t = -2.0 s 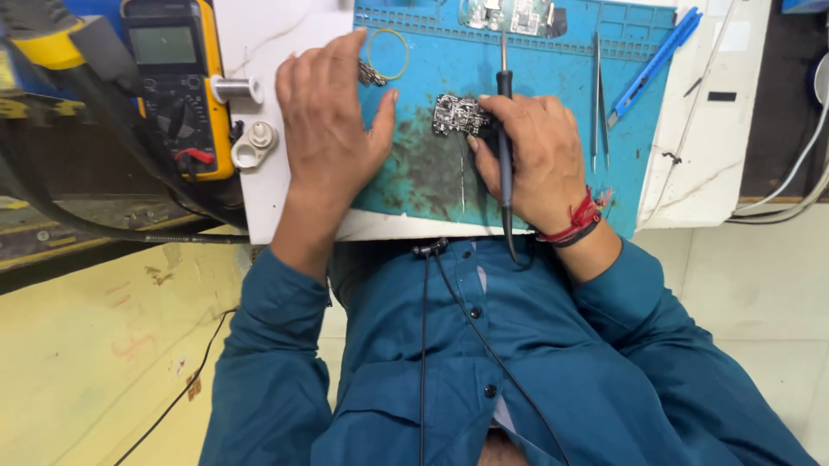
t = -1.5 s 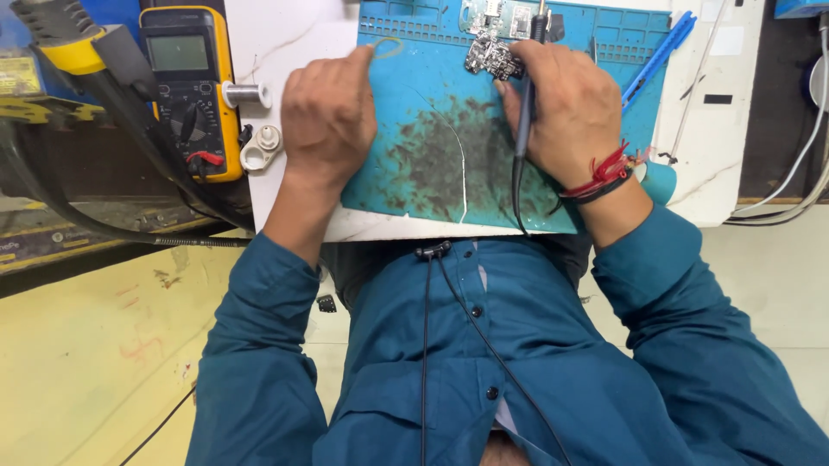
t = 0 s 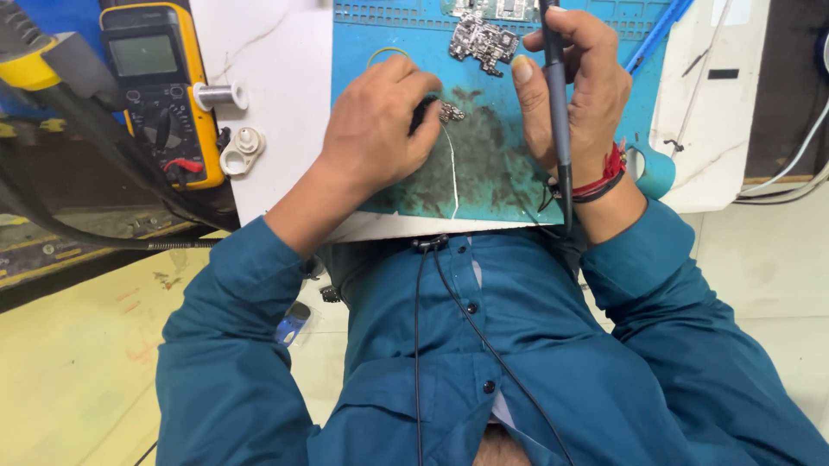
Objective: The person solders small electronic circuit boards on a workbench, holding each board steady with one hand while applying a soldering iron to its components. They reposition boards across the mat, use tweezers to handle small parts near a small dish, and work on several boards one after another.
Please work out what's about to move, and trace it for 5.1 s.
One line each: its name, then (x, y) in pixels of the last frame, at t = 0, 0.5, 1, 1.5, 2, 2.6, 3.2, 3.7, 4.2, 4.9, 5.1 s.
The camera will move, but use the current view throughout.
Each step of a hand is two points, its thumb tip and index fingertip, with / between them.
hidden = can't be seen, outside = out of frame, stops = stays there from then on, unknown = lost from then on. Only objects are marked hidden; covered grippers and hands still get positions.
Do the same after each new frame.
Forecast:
soldering iron: (557, 88) (558, 93) (604, 103) (583, 156) stops
small narrow circuit board: (448, 111) (447, 113) (457, 110) (465, 115) stops
left hand: (436, 110)/(436, 93) (438, 125)/(427, 104) (454, 136)/(455, 88) (457, 145)/(462, 91) (455, 139)/(458, 97) stops
right hand: (521, 60)/(557, 23) (523, 55)/(559, 17) (547, 66)/(565, 39) (532, 123)/(538, 129) (529, 120)/(534, 127) (530, 118)/(535, 126) (530, 119)/(534, 125) (530, 120)/(534, 127) (529, 122)/(534, 129) stops

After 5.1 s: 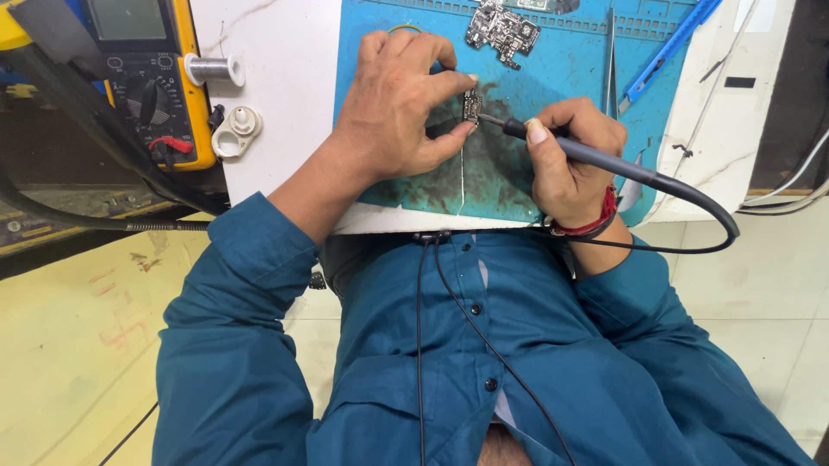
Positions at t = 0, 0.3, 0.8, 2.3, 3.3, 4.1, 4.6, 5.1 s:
left hand: (461, 130)/(469, 84) (464, 130)/(469, 85) (463, 129)/(470, 85) (463, 131)/(473, 86) (460, 131)/(471, 86) (459, 130)/(469, 76) (441, 130)/(455, 122) (444, 131)/(455, 123)
right hand: (534, 123)/(539, 130) (534, 123)/(540, 132) (554, 109)/(554, 105) (534, 125)/(538, 130) (525, 128)/(532, 132) (534, 123)/(537, 129) (523, 127)/(529, 131) (520, 127)/(528, 133)

